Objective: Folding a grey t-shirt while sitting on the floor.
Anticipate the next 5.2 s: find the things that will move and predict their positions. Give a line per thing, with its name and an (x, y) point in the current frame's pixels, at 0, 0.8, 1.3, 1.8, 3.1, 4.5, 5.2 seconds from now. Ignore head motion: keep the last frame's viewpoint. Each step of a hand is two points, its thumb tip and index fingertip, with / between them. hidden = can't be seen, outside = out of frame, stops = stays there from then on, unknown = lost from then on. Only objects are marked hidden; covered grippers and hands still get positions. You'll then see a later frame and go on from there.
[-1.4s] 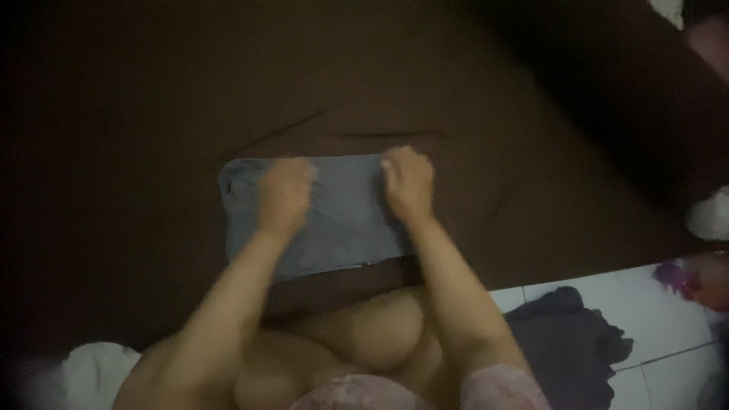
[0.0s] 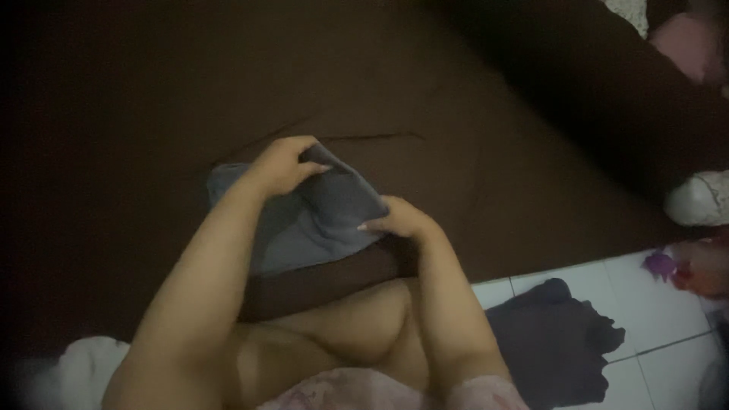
grey t-shirt with blue badge: (310, 216) (311, 175) (310, 123) (301, 39) (307, 203) (317, 197) (320, 170)
left hand: (325, 169)/(321, 158) (253, 132)/(260, 131) (223, 62)/(213, 52) (212, 19)/(218, 2) (301, 225)/(285, 207) (263, 131)/(244, 140) (272, 92)/(258, 84)
right hand: (361, 228)/(359, 203) (396, 146)/(391, 144) (396, 71)/(399, 54) (397, 43)/(415, 15) (343, 217)/(346, 201) (353, 127)/(367, 131) (377, 108)/(376, 107)

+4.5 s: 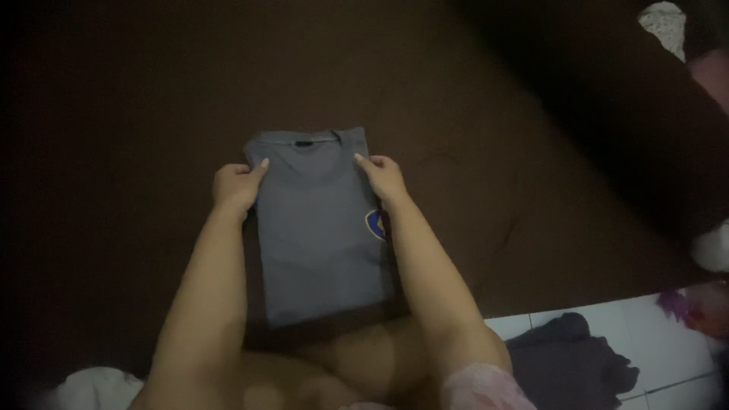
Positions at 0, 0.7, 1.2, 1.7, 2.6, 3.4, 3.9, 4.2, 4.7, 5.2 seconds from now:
grey t-shirt with blue badge: (320, 228) (324, 205) (400, 171) (524, 171) (548, 168) (513, 159) (527, 174) stops
left hand: (266, 163)/(247, 170) (275, 126)/(260, 117) (353, 115)/(350, 102) (446, 144)/(449, 127) (420, 137)/(422, 123) (399, 129)/(376, 102) (395, 154)/(381, 123) (364, 148)/(347, 119) (311, 147)/(289, 121) (249, 146)/(219, 120)
right hand: (356, 157)/(370, 159) (380, 139)/(379, 136) (464, 143)/(465, 135) (567, 147)/(569, 137) (546, 116)/(550, 107) (487, 123)/(505, 107) (436, 149)/(470, 127) (417, 146)/(451, 124) (361, 140)/(393, 112) (303, 146)/(334, 111)

